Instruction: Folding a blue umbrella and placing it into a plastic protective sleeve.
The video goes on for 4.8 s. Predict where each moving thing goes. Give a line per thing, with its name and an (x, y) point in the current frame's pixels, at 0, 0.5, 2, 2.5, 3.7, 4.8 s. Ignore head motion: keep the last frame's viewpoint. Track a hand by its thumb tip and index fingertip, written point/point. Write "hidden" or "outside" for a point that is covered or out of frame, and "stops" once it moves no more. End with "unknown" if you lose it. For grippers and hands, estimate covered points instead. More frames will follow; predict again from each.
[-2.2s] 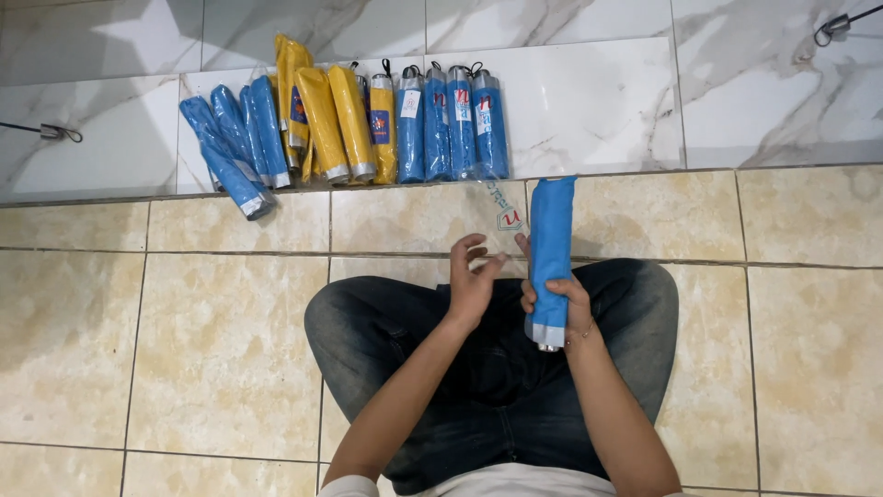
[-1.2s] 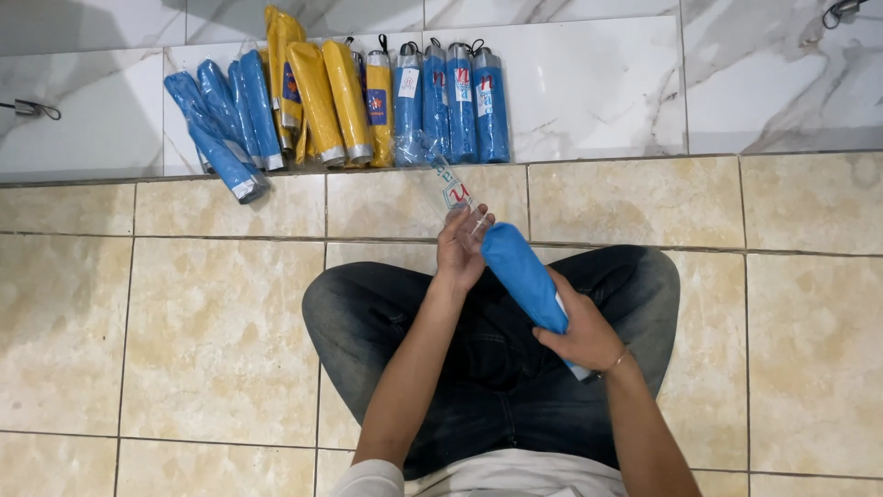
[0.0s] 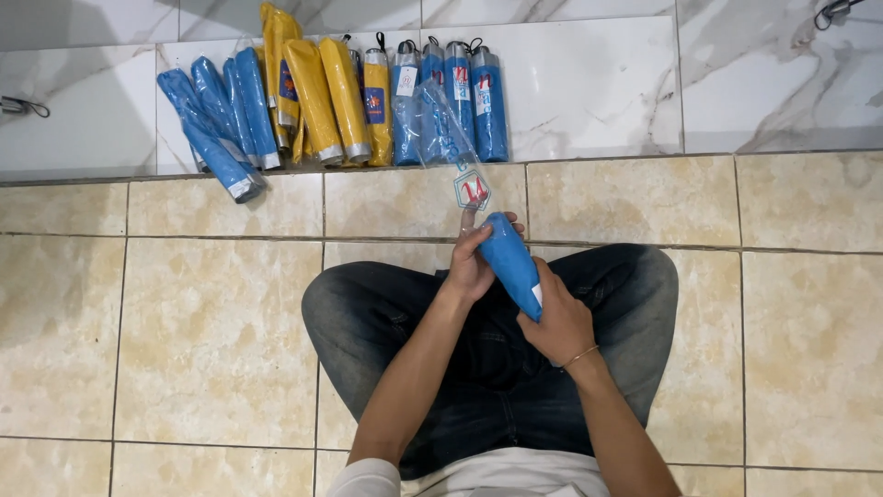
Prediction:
blue folded umbrella: (517, 273) (507, 258) (499, 258) (501, 255) (496, 245) (494, 229)
clear printed plastic sleeve: (454, 155) (464, 155) (462, 174) (474, 173) (474, 192) (482, 203)
left hand: (492, 225)/(484, 199) (496, 221)/(490, 204) (504, 222)/(502, 222) (512, 227)/(507, 226) (502, 227)/(519, 235) (510, 223)/(522, 231)
right hand: (519, 309)/(532, 252) (509, 297)/(539, 238) (499, 325)/(515, 278) (517, 290)/(517, 273) (505, 299)/(518, 269) (496, 279)/(508, 251)

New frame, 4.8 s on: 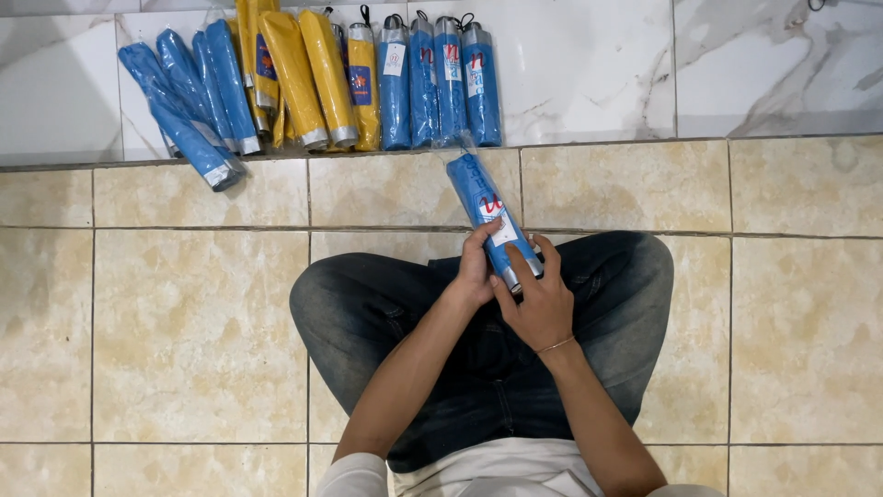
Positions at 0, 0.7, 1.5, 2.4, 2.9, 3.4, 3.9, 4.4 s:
blue folded umbrella: (491, 221) (489, 214) (490, 211) (530, 224) (481, 169) (420, 79) (402, 63) (403, 66)
clear printed plastic sleeve: (477, 193) (484, 204) (487, 209) (525, 224) (481, 169) (420, 79) (402, 63) (403, 66)
left hand: (507, 214)/(518, 222) (500, 211)/(512, 223) (503, 210)/(522, 233) (518, 270)/(497, 186) (515, 188)/(489, 164) (441, 100)/(403, 84) (415, 99)/(392, 97) (415, 109)/(392, 98)
right hand: (495, 274)/(507, 244) (499, 269)/(510, 241) (508, 264)/(517, 227) (549, 243)/(551, 211) (524, 183)/(562, 137) (423, 135)/(441, 111) (403, 127)/(423, 97) (411, 136)/(419, 109)

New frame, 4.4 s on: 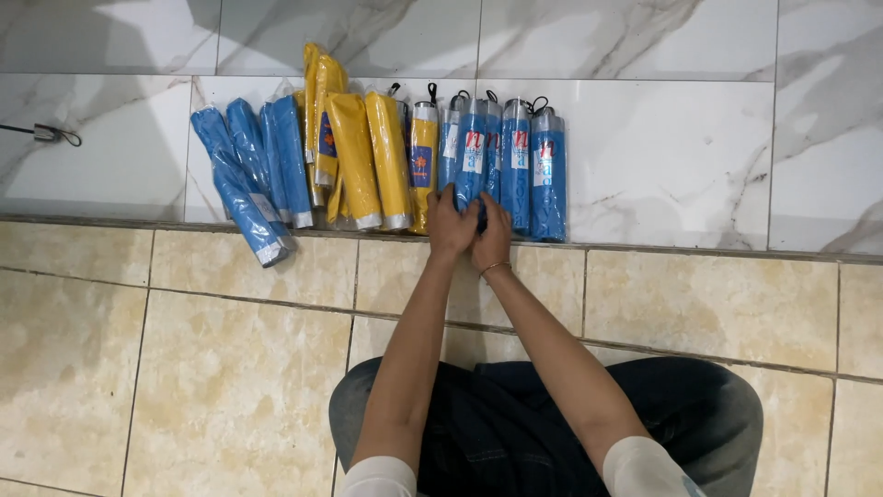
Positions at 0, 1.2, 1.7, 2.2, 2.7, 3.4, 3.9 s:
blue folded umbrella: (472, 160) (469, 160) (469, 170) (473, 191) (473, 191) (369, 176) (332, 179)
clear printed plastic sleeve: (472, 160) (469, 160) (469, 170) (473, 191) (473, 191) (369, 176) (332, 179)
wrapped blue umbrella with logo: (548, 178) (548, 178) (548, 178) (548, 178) (548, 178) (458, 168) (413, 173)
left hand: (479, 204)/(455, 186) (482, 212)/(454, 178) (487, 239)/(469, 196) (508, 304)/(503, 263) (504, 340)/(497, 299) (411, 242)/(401, 203) (363, 232)/(351, 193)
right hand: (470, 222)/(481, 195) (459, 239)/(476, 194) (471, 276)/(477, 231) (509, 329)/(516, 289) (514, 349)/(525, 317) (434, 205)/(466, 172) (369, 204)/(396, 158)

